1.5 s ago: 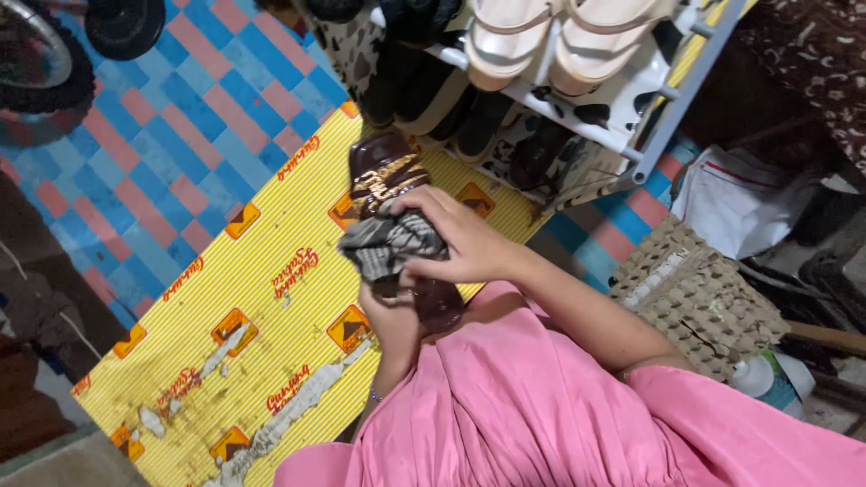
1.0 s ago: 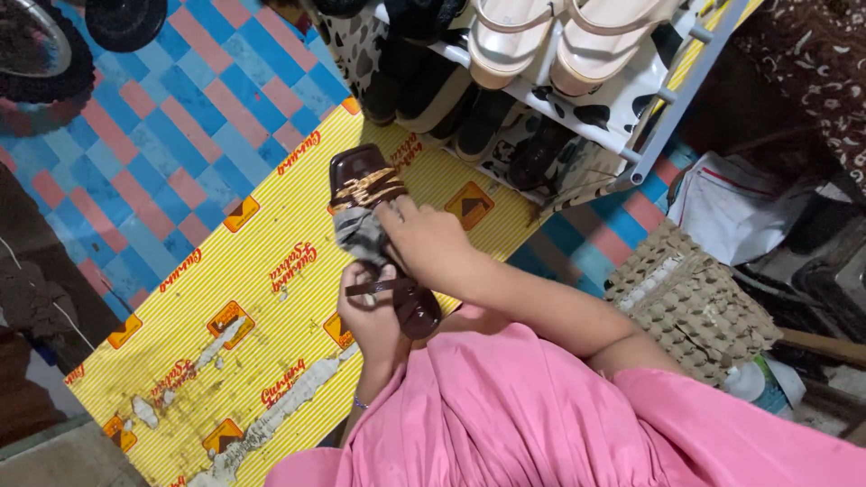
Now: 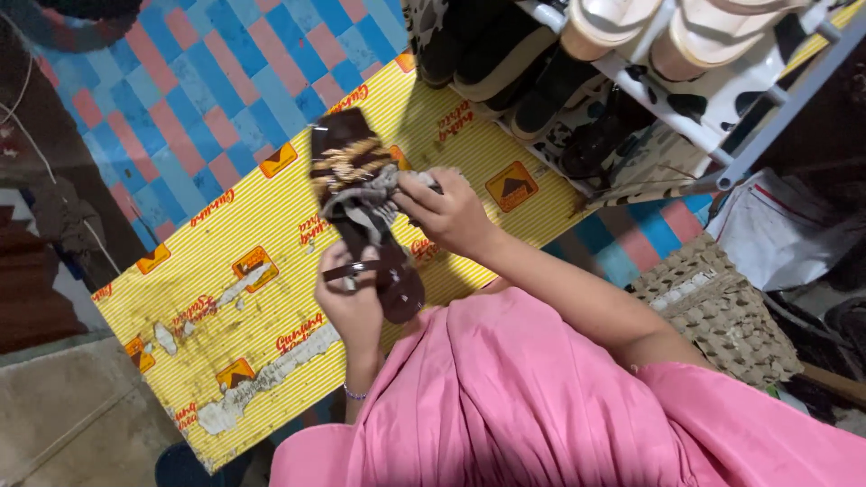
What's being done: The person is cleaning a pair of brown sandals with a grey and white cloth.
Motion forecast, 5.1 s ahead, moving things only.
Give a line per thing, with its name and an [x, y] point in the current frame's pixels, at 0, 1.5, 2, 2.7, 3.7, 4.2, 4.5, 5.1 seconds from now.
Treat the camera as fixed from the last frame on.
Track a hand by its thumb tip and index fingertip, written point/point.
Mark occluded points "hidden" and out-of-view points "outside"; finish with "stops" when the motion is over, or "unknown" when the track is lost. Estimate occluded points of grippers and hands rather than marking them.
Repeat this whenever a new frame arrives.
brown sandal with gold straps: [365, 216] [392, 227] [393, 222] stops
grey and white striped cloth: [375, 203] [388, 265] [381, 236] [371, 211] [368, 216] [373, 214] [367, 207] [368, 217]
left hand: [373, 252]/[355, 246] [352, 223]/[344, 201] [356, 222]/[347, 202] [359, 223]/[351, 205] [359, 227]/[353, 202] [359, 225]/[346, 202] [359, 220]/[352, 201] [357, 218]/[345, 199]
right hand: [409, 212]/[393, 200] [423, 274]/[402, 271] [398, 246]/[380, 243] [380, 214]/[370, 203] [375, 225]/[368, 216] [384, 234]/[373, 226] [382, 221]/[375, 202] [382, 235]/[373, 227]

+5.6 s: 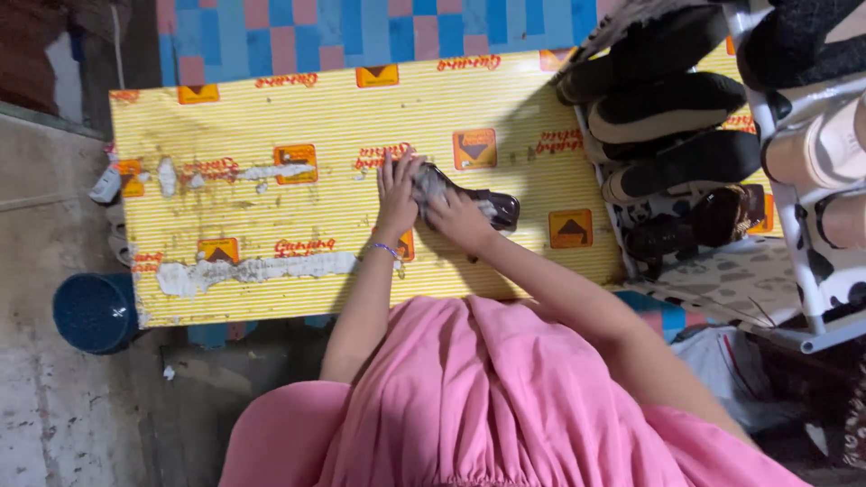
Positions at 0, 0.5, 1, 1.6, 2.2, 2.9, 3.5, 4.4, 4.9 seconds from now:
grey and white striped cloth: [433, 187] [435, 188] [435, 186] [442, 200] [443, 199] [456, 152] [439, 167] [453, 155] [454, 163]
left hand: [414, 188]/[416, 152] [422, 174]/[422, 151] stops
right hand: [439, 223]/[434, 210] [438, 195]/[432, 171] [436, 202]/[432, 186] [454, 224]/[445, 210] [464, 235]/[450, 221] [452, 187]/[449, 168] [437, 195]/[435, 178] [452, 184]/[447, 168] [442, 193]/[441, 171]

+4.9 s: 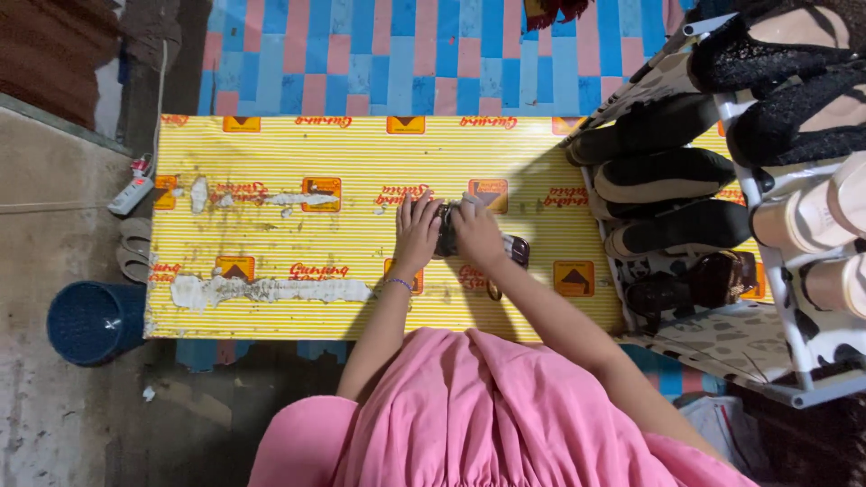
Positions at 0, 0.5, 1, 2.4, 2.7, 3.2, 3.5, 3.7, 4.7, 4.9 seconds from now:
brown sandal with gold straps: [480, 242] [481, 243] [482, 245] [483, 221] [508, 236] [497, 226] [508, 236] stops
grey and white striped cloth: [471, 210] [465, 222] [462, 237] [579, 223] [531, 193] [557, 176] [525, 206] [541, 178] [495, 201] [579, 202]
left hand: [439, 217]/[439, 197] [440, 219]/[442, 198] [441, 219]/[442, 199] [490, 277]/[476, 217] [503, 294]/[502, 249] [492, 292]/[492, 255] [492, 297]/[493, 264] [494, 295]/[501, 262] [485, 295]/[480, 256] [491, 296]/[493, 265]
right hand: [458, 236]/[459, 216] [449, 243]/[447, 226] [457, 259]/[452, 245] [577, 219]/[590, 180] [520, 224]/[534, 191] [544, 187]/[552, 171] [532, 228]/[542, 220] [552, 216]/[562, 197] [508, 238]/[498, 224] [583, 193]/[584, 170]

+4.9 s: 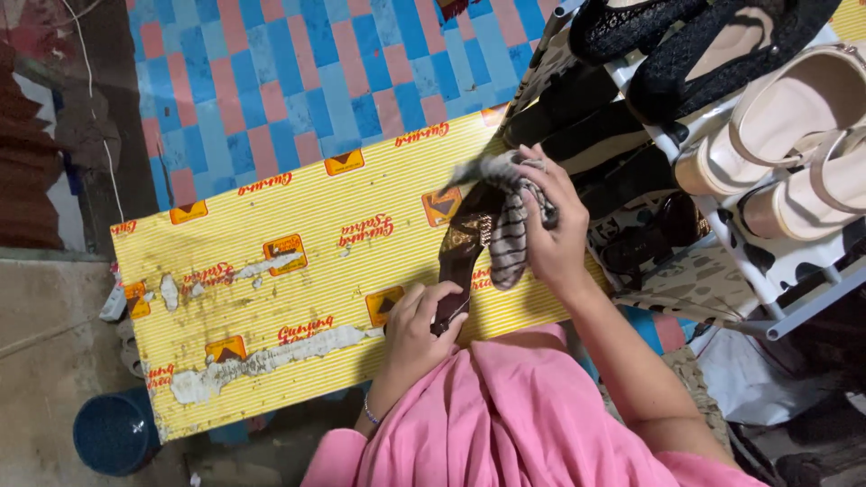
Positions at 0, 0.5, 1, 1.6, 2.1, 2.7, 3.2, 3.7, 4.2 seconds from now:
brown sandal with gold straps: [461, 254] [459, 249] [481, 228] [503, 245] [503, 226] [529, 238] [478, 221] [480, 219] [505, 219]
grey and white striped cloth: [511, 210] [468, 173] [446, 209] [491, 242] [489, 243] [609, 168] [472, 274] [481, 259] [506, 241]
left hand: [464, 315]/[455, 288] [472, 306]/[457, 278] [498, 296]/[470, 273] [515, 305]/[503, 291] [517, 294]/[500, 291] [543, 298]/[530, 299] [512, 290]/[496, 279] [496, 284]/[484, 297] [529, 292]/[500, 290]
right hand: [513, 200]/[506, 180] [486, 209]/[476, 189] [475, 239]/[466, 237] [495, 243]/[504, 229] [516, 270]/[517, 235] [584, 205]/[619, 168] [512, 279]/[496, 262] [518, 249]/[500, 246] [528, 246]/[517, 221]

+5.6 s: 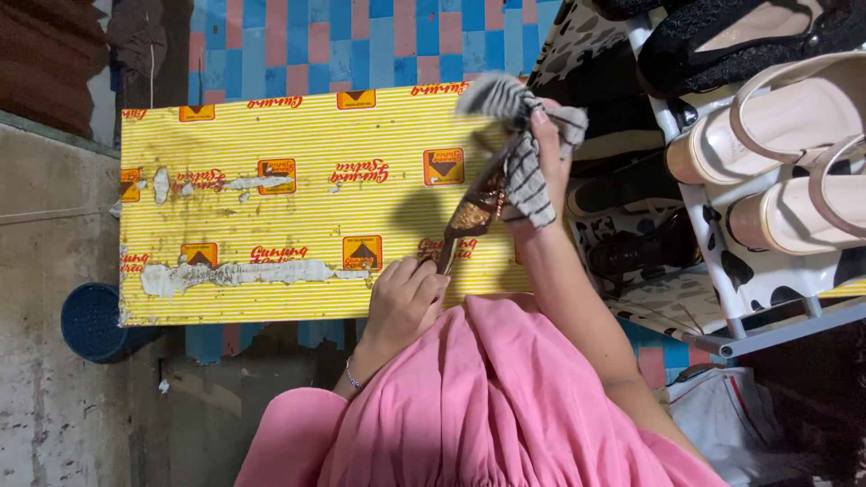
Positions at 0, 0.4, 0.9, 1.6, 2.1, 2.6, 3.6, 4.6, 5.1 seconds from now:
brown sandal with gold straps: [480, 203] [408, 158] [442, 175] [400, 226] [417, 234] [422, 226] [431, 227] [422, 234] [430, 236]
grey and white striped cloth: [528, 139] [442, 196] [483, 192] [550, 141] [494, 171] [459, 238] [418, 217] [475, 184] [509, 164]
left hand: [445, 286]/[441, 280] [441, 241]/[419, 222] [431, 246]/[404, 224] [409, 260]/[402, 186] [431, 256]/[418, 206] [431, 245]/[410, 200] [444, 255]/[410, 223] [426, 255]/[411, 237] [431, 264]/[417, 248]
right hand: [543, 114]/[541, 104] [454, 204]/[458, 180] [483, 201]/[485, 165] [539, 166]/[553, 130] [486, 194]/[491, 153] [474, 264]/[464, 212] [449, 231]/[444, 207] [485, 197]/[489, 167] [502, 191]/[512, 153]

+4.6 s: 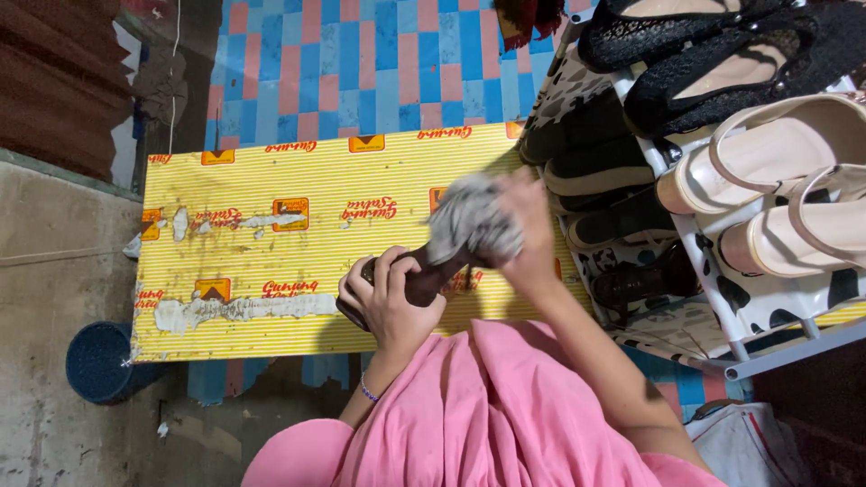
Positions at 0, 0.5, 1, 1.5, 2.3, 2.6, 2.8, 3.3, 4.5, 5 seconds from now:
brown sandal with gold straps: [425, 268] [433, 269] [421, 268] [428, 265] [436, 300] [437, 273] [442, 271] [434, 244] [426, 242] [386, 242]
grey and white striped cloth: [474, 221] [505, 202] [443, 245] [447, 244] [489, 283] [499, 290] [501, 294] [492, 276] [445, 256] [444, 246]
left hand: [429, 287]/[414, 271] [434, 296]/[420, 281] [426, 290]/[413, 279] [440, 280]/[417, 271] [427, 317]/[422, 290] [431, 281]/[438, 271] [431, 261]/[439, 262] [401, 274]/[391, 223] [428, 260]/[424, 250] [390, 257]/[379, 244]
right hand: [484, 232]/[486, 205] [499, 227]/[507, 192] [461, 263]/[458, 237] [473, 258]/[467, 237] [501, 295]/[474, 273] [507, 329]/[457, 276] [495, 326]/[460, 273] [483, 310]/[463, 263] [461, 276]/[449, 240] [464, 270]/[448, 245]

